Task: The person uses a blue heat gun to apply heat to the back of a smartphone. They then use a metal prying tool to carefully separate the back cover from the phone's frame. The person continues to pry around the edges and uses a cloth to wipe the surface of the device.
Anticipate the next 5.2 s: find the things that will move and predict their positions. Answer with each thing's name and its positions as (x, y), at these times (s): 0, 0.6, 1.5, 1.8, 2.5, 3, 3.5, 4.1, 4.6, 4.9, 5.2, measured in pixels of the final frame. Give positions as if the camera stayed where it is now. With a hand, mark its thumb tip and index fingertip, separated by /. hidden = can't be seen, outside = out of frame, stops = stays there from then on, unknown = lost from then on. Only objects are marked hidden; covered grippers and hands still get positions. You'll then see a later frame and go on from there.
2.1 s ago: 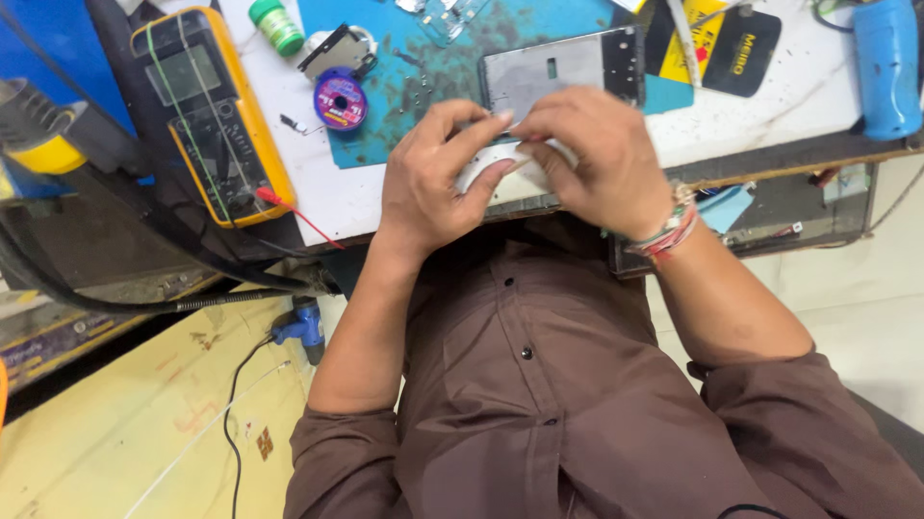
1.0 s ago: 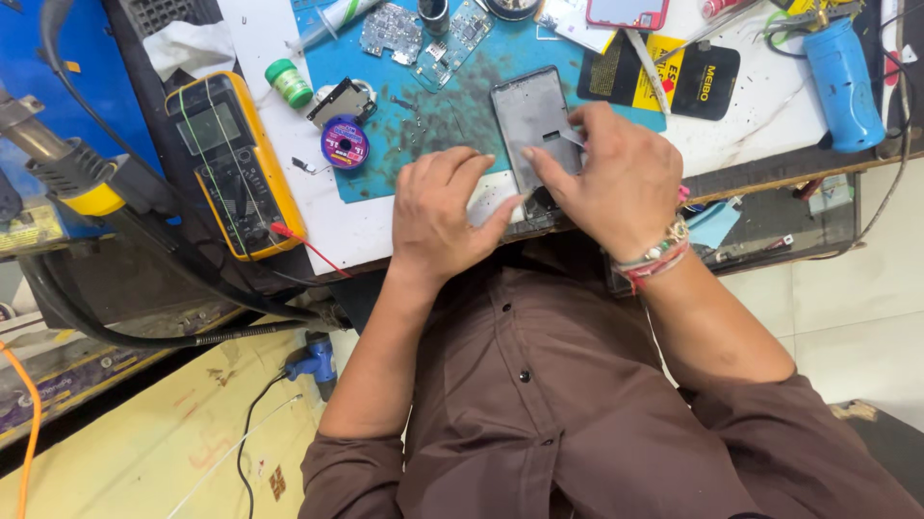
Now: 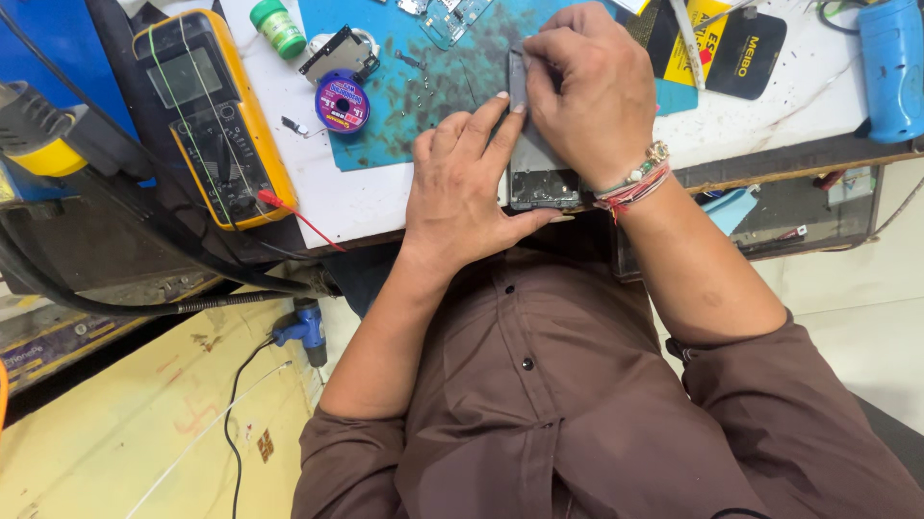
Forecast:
pink-handled prying blade: hidden hidden hidden hidden (567, 95) (565, 76) (563, 57) (561, 54) (563, 82) (565, 104) (591, 121)
left hand: (551, 217)/(514, 109) (548, 214)/(514, 107) (548, 212)/(513, 107) (548, 211)/(512, 106) (553, 214)/(489, 80) (553, 219)/(487, 78) (548, 211)/(497, 80) (550, 210)/(499, 82) (549, 212)/(495, 84) stops
right hand: (539, 59)/(534, 53) (537, 69)/(534, 68) (536, 65)/(533, 60) (533, 69)/(531, 67) (538, 83)/(536, 81) (540, 67)/(533, 61) (553, 56)/(542, 42) (546, 54)/(541, 42) (540, 79)/(538, 77) (544, 104)/(535, 99) (538, 128)/(531, 123)

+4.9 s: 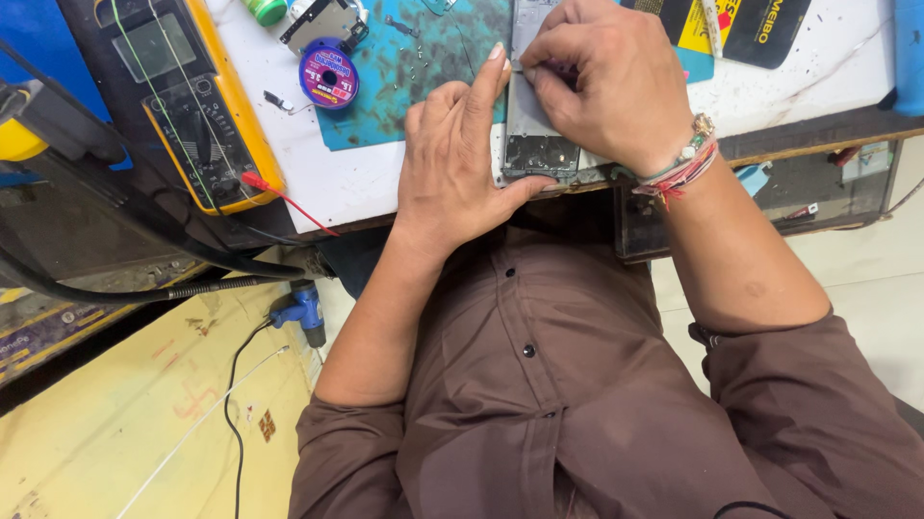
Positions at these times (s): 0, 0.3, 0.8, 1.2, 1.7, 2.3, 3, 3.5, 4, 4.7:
pink-handled prying blade: (569, 72) (596, 92) (593, 143) (595, 160) (598, 114) (602, 55) (590, 140) hidden hidden (603, 164)
left hand: (552, 192)/(490, 51) (552, 193)/(488, 51) (538, 191)/(493, 53) (528, 180)/(500, 55) (549, 193)/(494, 50) (550, 193)/(490, 48) (546, 189)/(489, 45) (544, 195)/(488, 46) (546, 195)/(486, 45) (521, 185)/(488, 49)
right hand: (545, 73)/(536, 67) (539, 99)/(531, 94) (533, 156)/(520, 143) (532, 179)/(522, 167) unknown

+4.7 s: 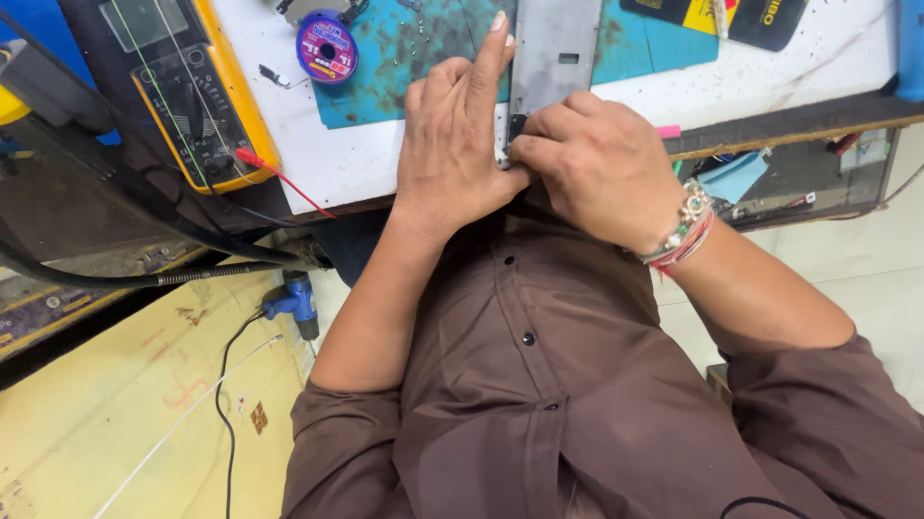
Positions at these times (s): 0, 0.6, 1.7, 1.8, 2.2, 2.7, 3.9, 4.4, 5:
gray metal smartphone frame: (554, 65) (543, 76) (537, 81) (534, 89) (592, 85) (584, 66) (577, 49) stops
pink-handled prying blade: (606, 141) (570, 224) (600, 232) (605, 229) (622, 228) (616, 106) hidden hidden (585, 21)
left hand: (523, 165)/(493, 20) (546, 217)/(535, 206) (571, 159)/(498, 57) (550, 162)/(486, 67) (518, 139)/(553, 13) (536, 138)/(476, 56) (516, 114)/(485, 49) stops
right hand: (540, 160)/(518, 148) (554, 225)/(558, 201) (579, 228)/(586, 210) (586, 226)/(595, 206) (601, 222)/(606, 204) (571, 98)/(574, 81) (517, 36)/(520, 35) (527, 21)/(532, 17) (534, 26)/(515, 23)

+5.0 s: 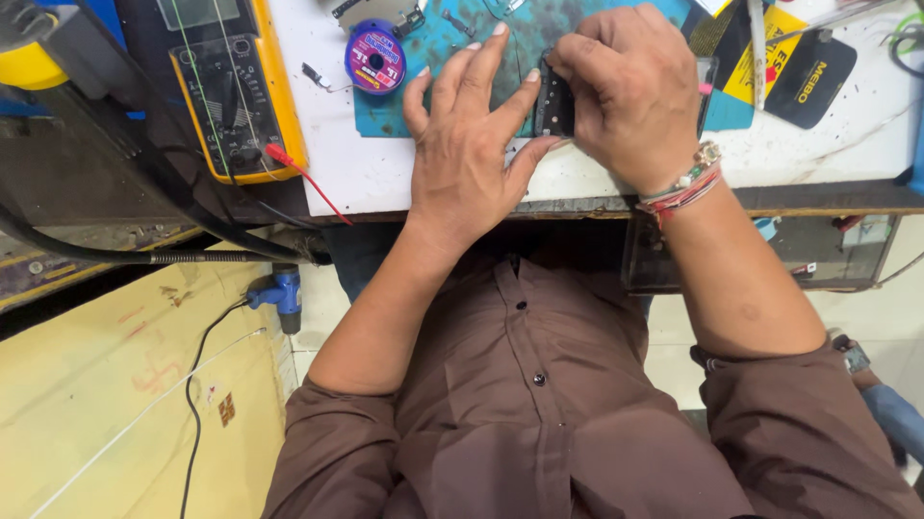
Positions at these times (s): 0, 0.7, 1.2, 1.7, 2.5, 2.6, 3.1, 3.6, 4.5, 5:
pink-handled prying blade: (635, 75) (631, 77) (635, 93) (631, 90) (633, 114) (625, 110) (626, 112) (624, 114) (628, 117) (632, 120)
right hand: (584, 71)/(568, 65) (582, 71)/(566, 71) (582, 85)/(567, 85) (580, 85)/(568, 85) (570, 114)/(564, 111) (566, 106)/(561, 105) (564, 111)/(561, 109) (566, 115)/(562, 111) (564, 128)/(560, 121) (566, 139)/(550, 123)

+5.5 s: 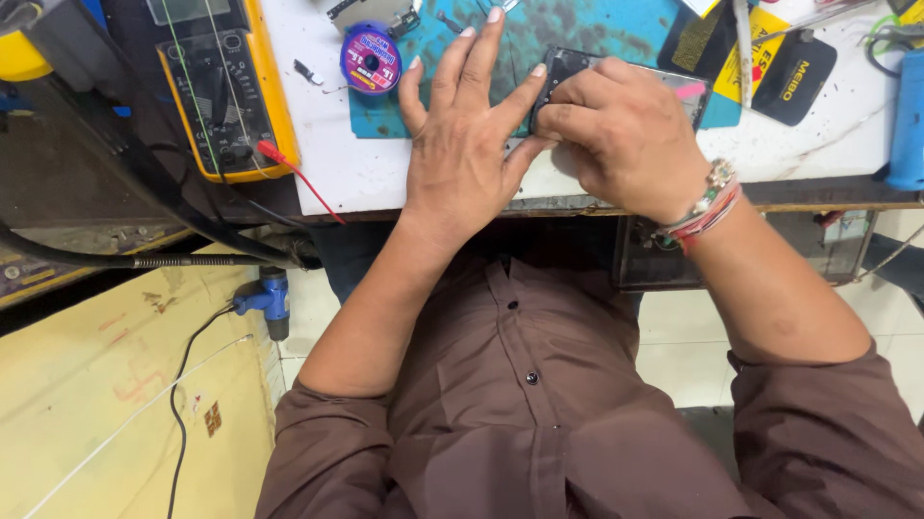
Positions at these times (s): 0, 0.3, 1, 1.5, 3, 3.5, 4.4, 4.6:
gray metal smartphone frame: (621, 105) (616, 100) (617, 100) (615, 99) (584, 125) (584, 125) (585, 127) (593, 127)
pink-handled prying blade: (630, 111) (622, 116) (622, 111) (625, 106) (668, 67) (665, 68) (625, 198) (626, 184)
left hand: (546, 143)/(544, 73) (538, 146)/(537, 74) (541, 139)/(538, 69) (542, 144)/(540, 71) (587, 229)/(546, 95) (582, 225)/(551, 95) (562, 218)/(547, 100) (581, 227)/(552, 110)
right hand: (564, 146)/(549, 125) (556, 124)/(550, 115) (561, 138)/(548, 122) (552, 127)/(550, 118) (615, 52)/(612, 51) (607, 59)/(593, 56) (571, 211)/(552, 201) (595, 174)/(605, 166)

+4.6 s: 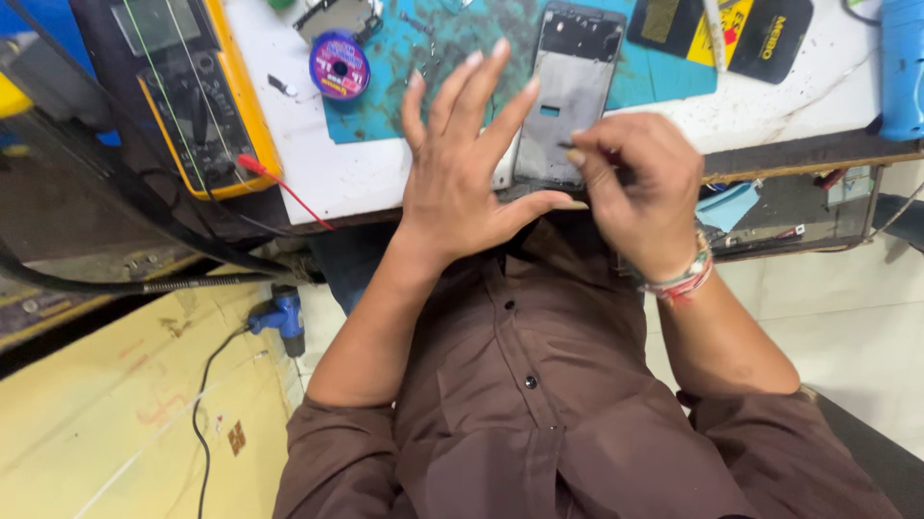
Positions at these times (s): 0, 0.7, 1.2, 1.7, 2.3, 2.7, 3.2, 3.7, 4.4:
gray metal smartphone frame: (567, 98) (598, 95) (598, 95) (598, 95) (598, 95) (598, 83) (598, 75) (589, 71) (582, 81)
pink-handled prying blade: (606, 153) (589, 201) (823, 239) (915, 166) (783, 99) (770, 93) (761, 103) (796, 69) (793, 43)
left hand: (566, 201)/(525, 85) (558, 166)/(529, 177) (517, 113)/(488, 76) (528, 123)/(509, 93) (539, 130)/(528, 99) (579, 186)/(586, 122) (565, 168)/(550, 129) (555, 160)/(548, 158) (568, 180)/(543, 131)
right hand: (575, 145)/(584, 136) (563, 200)/(564, 179) outside/(917, 173) outside outside outside outside/(891, 4) outside (745, 50)/outside

